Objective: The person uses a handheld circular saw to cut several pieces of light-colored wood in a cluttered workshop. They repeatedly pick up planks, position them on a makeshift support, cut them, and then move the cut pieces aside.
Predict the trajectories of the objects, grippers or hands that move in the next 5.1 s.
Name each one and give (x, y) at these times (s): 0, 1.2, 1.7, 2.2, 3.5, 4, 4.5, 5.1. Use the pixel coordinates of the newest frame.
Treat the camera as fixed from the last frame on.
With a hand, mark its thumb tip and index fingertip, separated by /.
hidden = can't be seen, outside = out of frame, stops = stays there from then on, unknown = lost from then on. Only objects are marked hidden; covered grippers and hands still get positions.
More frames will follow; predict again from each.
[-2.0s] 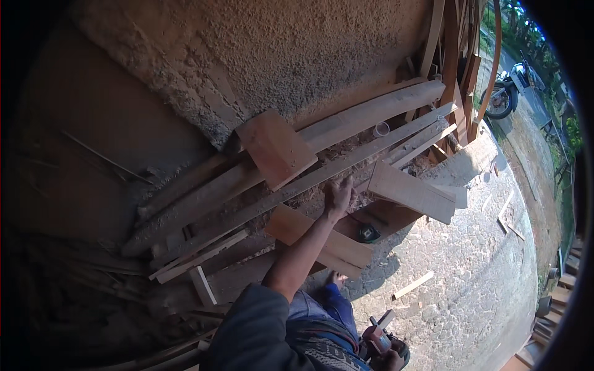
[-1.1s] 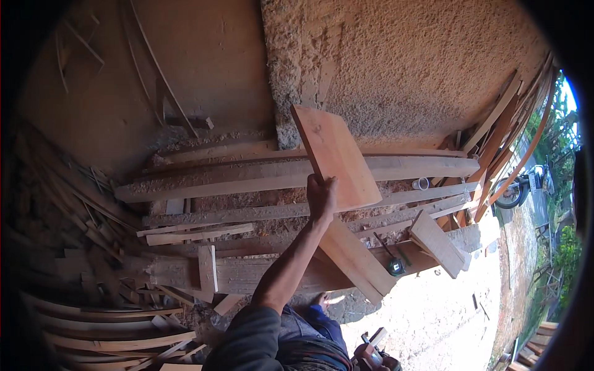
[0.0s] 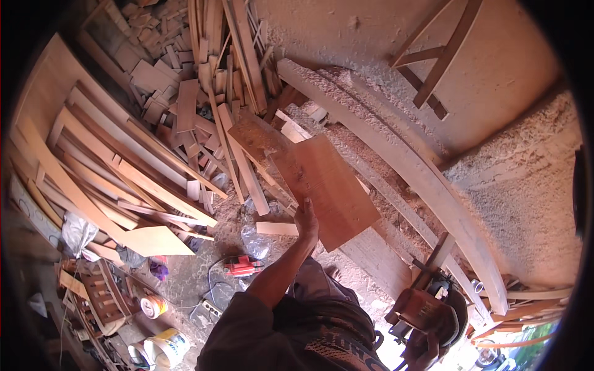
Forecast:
red handheld circular saw: (429, 320) (414, 277) (391, 266) (353, 255) (346, 252) (342, 248) (331, 241) (319, 229)
wide reddish wooden board: (327, 190) (311, 188) (313, 188) (310, 188) (303, 180) stops
left hand: (307, 197)/(314, 202) (298, 197)/(300, 207) (285, 196)/(276, 182) (300, 210)/(305, 197) (295, 214)/(305, 196) (291, 216)/(305, 196) (284, 193)/(289, 179) (275, 202)/(289, 179)
right hand: (420, 334)/(426, 325) (422, 294)/(425, 276) (397, 295)/(400, 277) (359, 278)/(361, 261) (352, 278)/(353, 260) (348, 273)/(347, 256) (338, 264)/(338, 248) (326, 252)/(326, 240)

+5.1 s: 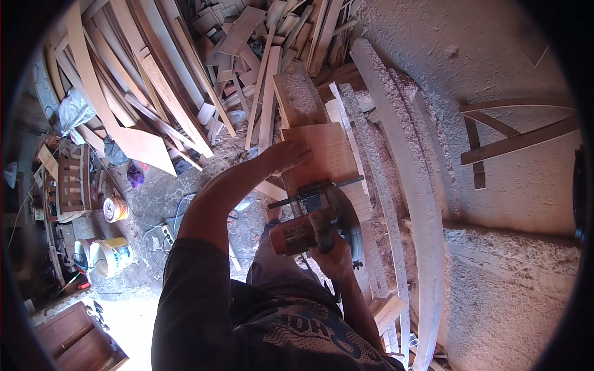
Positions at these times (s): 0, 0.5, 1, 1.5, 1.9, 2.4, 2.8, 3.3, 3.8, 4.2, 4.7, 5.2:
red handheld circular saw: (317, 223) (314, 209) (310, 195) (305, 193) (301, 195) (299, 189) (297, 179) (297, 154) (295, 143) (293, 133) (292, 132) (302, 144)
left hand: (284, 168)/(309, 154) (276, 167)/(275, 148) (267, 193)/(273, 205) (263, 200)/(265, 210) (261, 204)/(264, 211) (261, 195)/(262, 201) (258, 189)/(257, 193) (257, 166)/(259, 172) (253, 154)/(257, 159) (251, 144)/(255, 150) (248, 143)/(253, 149) (256, 160)/(255, 158)
right hand: (312, 248)/(318, 237) (308, 232)/(315, 219) (302, 218)/(310, 206) (297, 222)/(308, 207) (294, 216)/(305, 206) (292, 203)/(303, 196) (291, 199)/(302, 191) (294, 177)/(302, 169) (292, 162)/(299, 152) (289, 151)/(296, 142) (287, 150)/(295, 142) (304, 184)/(312, 170)

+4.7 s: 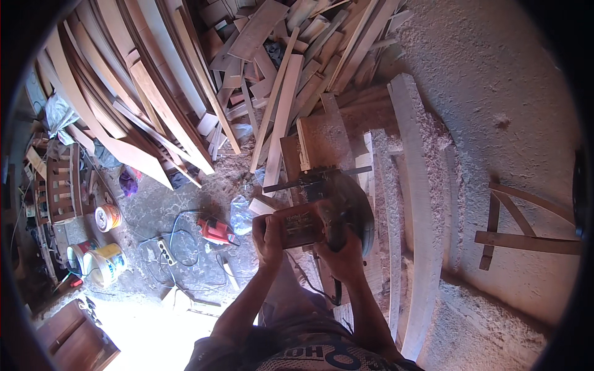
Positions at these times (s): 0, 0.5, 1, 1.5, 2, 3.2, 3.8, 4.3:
red handheld circular saw: (323, 214) (336, 242) (397, 301) (383, 345) (379, 342) (373, 341) (373, 342) (375, 348)
wide reddish wooden board: (339, 216) (339, 216) (339, 216) (340, 242) (334, 247) (340, 257) (340, 248) (349, 248)
left hand: (268, 217)/(273, 220) (284, 262)/(279, 247) (317, 245)/(312, 247) (314, 232)/(313, 231) (301, 236)/(305, 233) (315, 238)/(325, 240) (301, 224)/(315, 224) (341, 232)/(333, 225)
right hand: (318, 244)/(327, 231) (333, 288)/(343, 273) (383, 336)/(391, 330) (374, 362)/(383, 352) (368, 359)/(379, 348) (362, 358)/(374, 346) (360, 359)/(372, 348) (361, 367)/(375, 353)

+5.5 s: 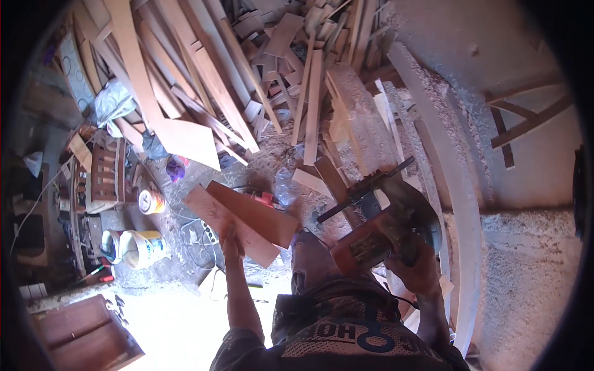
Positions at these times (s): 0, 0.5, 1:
red handheld circular saw: (385, 227) (284, 190) (277, 173)
wide reddish wooden board: (241, 221) (225, 274) (270, 305)
left hand: (234, 225)/(230, 217) (222, 279)/(215, 276) (267, 309)/(257, 307)
right hand: (389, 260)/(395, 236) (288, 200)/(287, 184) (283, 183)/(275, 171)

